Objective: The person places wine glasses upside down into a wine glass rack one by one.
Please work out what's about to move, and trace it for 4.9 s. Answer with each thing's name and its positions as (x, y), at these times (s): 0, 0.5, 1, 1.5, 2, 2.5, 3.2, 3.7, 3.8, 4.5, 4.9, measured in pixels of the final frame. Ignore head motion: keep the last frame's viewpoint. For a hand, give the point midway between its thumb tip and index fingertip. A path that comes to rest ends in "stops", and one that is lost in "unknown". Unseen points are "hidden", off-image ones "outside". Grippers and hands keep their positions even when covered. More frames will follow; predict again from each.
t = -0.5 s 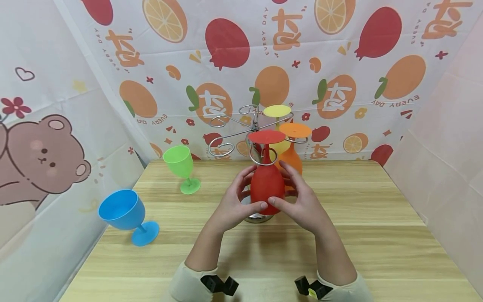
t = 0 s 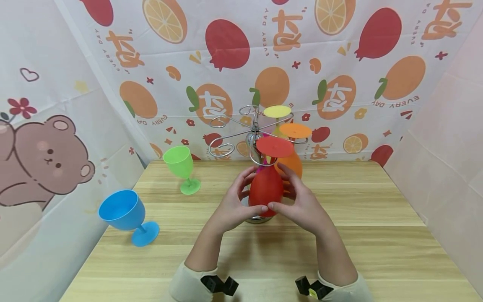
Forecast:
left hand: (249, 186) (250, 188) (250, 188) (250, 186) (251, 186) (252, 187) (251, 187) (251, 187) (251, 187) (250, 187) (223, 189)

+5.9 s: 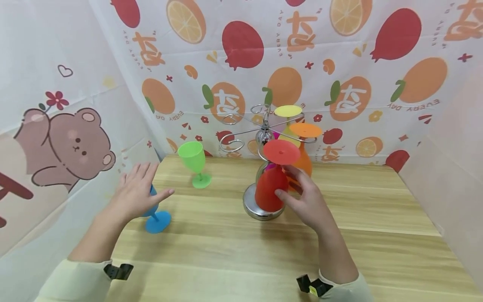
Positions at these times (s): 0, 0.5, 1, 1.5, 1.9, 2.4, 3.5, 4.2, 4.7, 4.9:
blue plastic wine glass: (150, 207) (151, 205) (151, 204) (151, 205) (152, 204) (160, 209) (192, 215) (220, 195) (212, 175) (207, 169)
left hand: (152, 176) (151, 184) (149, 193) (147, 193) (151, 194) (157, 197) (172, 196) (185, 178) (188, 166) (191, 165)

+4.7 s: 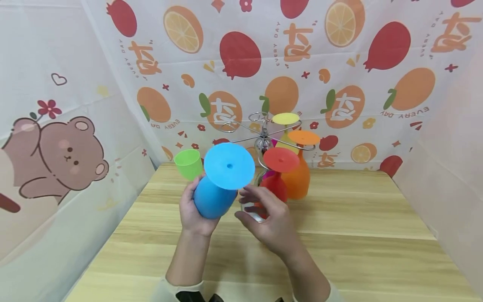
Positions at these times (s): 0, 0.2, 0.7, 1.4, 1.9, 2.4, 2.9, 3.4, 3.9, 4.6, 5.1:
blue plastic wine glass: (220, 186) (218, 181) (229, 179) (234, 176) (232, 176) (234, 176) (236, 175) (235, 174) stops
left hand: (188, 175) (190, 174) (201, 176) (215, 180) (209, 180) (218, 179) (217, 179) (215, 176) stops
right hand: (226, 203) (216, 199) (221, 195) (227, 192) (227, 192) (228, 192) (229, 191) (228, 193) (225, 194) stops

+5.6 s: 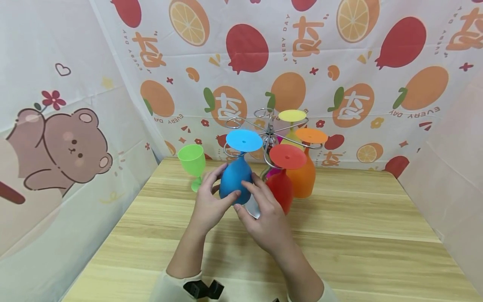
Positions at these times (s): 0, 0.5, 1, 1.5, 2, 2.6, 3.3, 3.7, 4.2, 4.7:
left hand: (221, 177) (223, 180) (225, 181) (225, 181) (226, 182) (228, 184) (228, 183) (227, 182) (215, 173) (223, 160)
right hand: (225, 196) (224, 197) (233, 194) (273, 184) (269, 177) (265, 180) (268, 180) (269, 178) (265, 178) (265, 179)

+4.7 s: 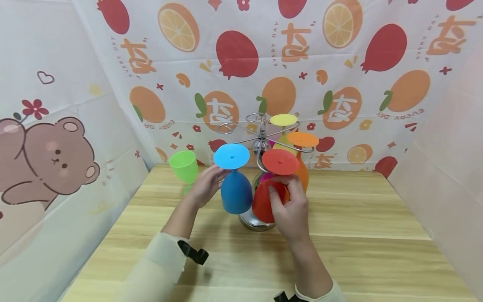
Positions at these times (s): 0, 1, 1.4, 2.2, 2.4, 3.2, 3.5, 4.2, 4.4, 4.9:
red plastic wine glass: (271, 188) (272, 187) (270, 186) (284, 187) (291, 186) (314, 189) (316, 189) (336, 156) stops
chrome wine glass rack: (260, 165) (261, 165) (261, 165) (263, 170) (267, 168) (272, 173) (273, 172) (283, 172) (286, 171) (289, 171)
left hand: (216, 165) (246, 174) (249, 177) (248, 179) (248, 180) (263, 192) (265, 196) (273, 190) (275, 189) (277, 188)
right hand: (258, 183) (257, 181) (255, 181) (264, 180) (274, 177) (303, 170) (303, 171) (321, 167) (331, 166) (334, 167)

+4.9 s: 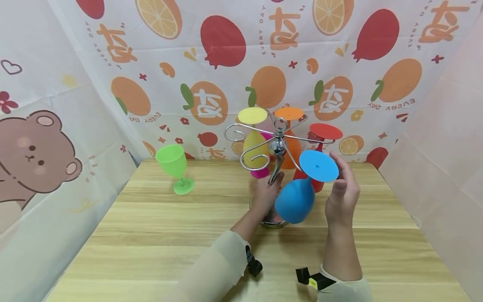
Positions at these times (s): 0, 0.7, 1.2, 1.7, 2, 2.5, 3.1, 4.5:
left hand: (267, 182) (268, 184) (269, 187) (267, 188) (262, 191) (200, 175) (166, 148) (173, 155)
right hand: (323, 161) (308, 165) (309, 166) (308, 167) (308, 167) (309, 167) (309, 167) (312, 161)

